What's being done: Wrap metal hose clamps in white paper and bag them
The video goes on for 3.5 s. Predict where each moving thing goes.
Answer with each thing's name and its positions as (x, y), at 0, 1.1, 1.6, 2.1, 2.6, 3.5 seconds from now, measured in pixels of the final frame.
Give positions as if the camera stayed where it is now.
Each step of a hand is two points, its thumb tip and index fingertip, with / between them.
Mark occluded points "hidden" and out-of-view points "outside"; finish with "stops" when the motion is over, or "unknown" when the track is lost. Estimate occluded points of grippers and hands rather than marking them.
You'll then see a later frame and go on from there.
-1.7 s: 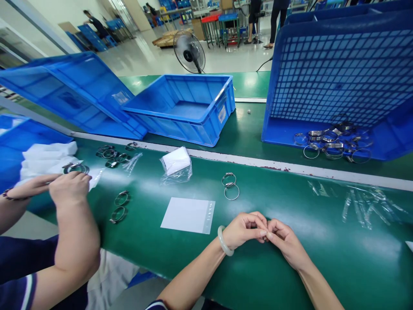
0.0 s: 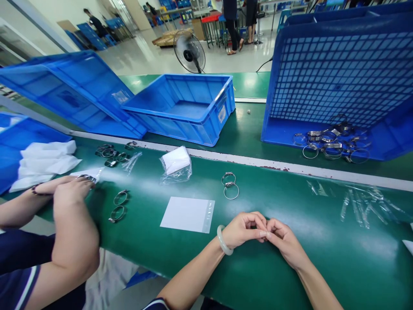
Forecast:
pair of metal hose clamps: (310, 151) (316, 150) (305, 131) (277, 151) (251, 227) (259, 233)
right hand: (266, 232)/(269, 237) (305, 158)/(304, 158) (300, 141)/(299, 143) (281, 158)/(280, 158) (265, 230)/(262, 228) (267, 243)/(266, 246)

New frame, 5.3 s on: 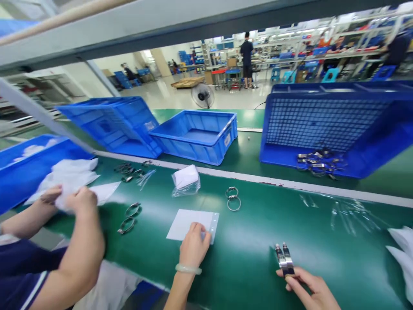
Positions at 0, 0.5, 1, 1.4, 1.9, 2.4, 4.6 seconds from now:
white paper pouch: (190, 224) (241, 224) (310, 224) (301, 235) (290, 229) (286, 229) (277, 231)
pair of metal hose clamps: (285, 260) (293, 265) (301, 271) (309, 276) (293, 258) (290, 256) hidden

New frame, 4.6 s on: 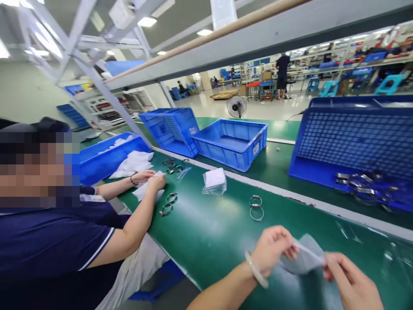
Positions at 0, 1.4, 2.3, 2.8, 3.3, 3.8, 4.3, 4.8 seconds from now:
white paper pouch: (305, 256) (289, 242) (290, 246) (290, 247) (290, 246) (291, 247) (292, 248) (302, 264)
left hand: (295, 242)/(290, 244) (275, 268)/(283, 274) (275, 276)/(284, 283) (275, 276)/(285, 282) (275, 277)/(284, 283) (274, 277)/(284, 281) (272, 273)/(281, 265) (279, 267)/(288, 272)
right hand: (322, 261)/(323, 273) (279, 268)/(276, 270) (282, 273)/(279, 275) (283, 275)/(280, 279) (282, 275)/(280, 277) (284, 277)/(282, 281) (288, 280)/(286, 285) outside

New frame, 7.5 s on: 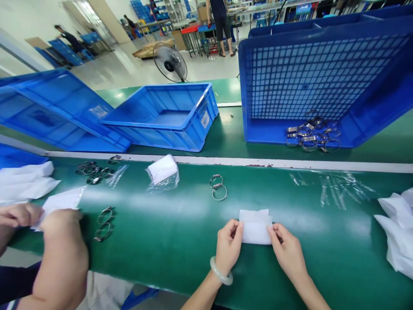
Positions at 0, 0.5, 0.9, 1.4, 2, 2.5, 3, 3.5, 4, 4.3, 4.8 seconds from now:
white paper pouch: (256, 227) (256, 230) (258, 230) (292, 235) hidden hidden hidden hidden hidden hidden hidden
stack of white pouches in clear plastic: (163, 171) (163, 171) (163, 171) (163, 171) (163, 171) (163, 171) (163, 171) (163, 171) (163, 171) (164, 169) (176, 177)
left hand: (242, 224)/(240, 236) (240, 224)/(238, 222) (247, 239)/(244, 215) unknown
right hand: (269, 229)/(268, 236) (272, 227)/(275, 228) (261, 244)/(267, 214) (295, 249)/(297, 218) (232, 293)/(225, 260) outside (197, 276)/(206, 282) (211, 229)/(221, 235) (208, 295)/(209, 298) (183, 234)/(175, 230) (176, 184)/(168, 176)

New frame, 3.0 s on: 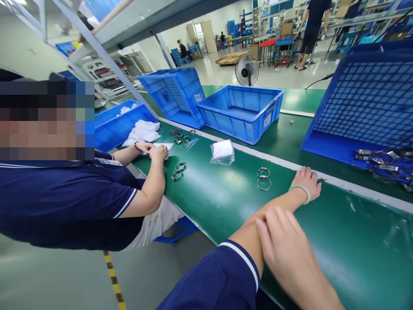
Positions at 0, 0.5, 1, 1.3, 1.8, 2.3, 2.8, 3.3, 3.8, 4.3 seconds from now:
stack of white pouches in clear plastic: (223, 152) (223, 152) (223, 152) (223, 150) (229, 159) (231, 163) (233, 165) stops
left hand: (321, 183)/(313, 172) (321, 184)/(314, 173) (269, 177)/(270, 167) (217, 155)/(218, 152) (222, 158)/(220, 150) (215, 155)/(216, 153) (218, 161)/(219, 155) (221, 161)/(223, 157) stops
right hand: (260, 222)/(261, 232) (268, 200)/(272, 211) (243, 252)/(244, 254) (233, 199)/(227, 194) (229, 164)/(225, 156) (224, 163)/(222, 156) (230, 163)/(226, 158) (231, 162)/(229, 161) (233, 163)/(229, 160) (235, 165)/(231, 162)

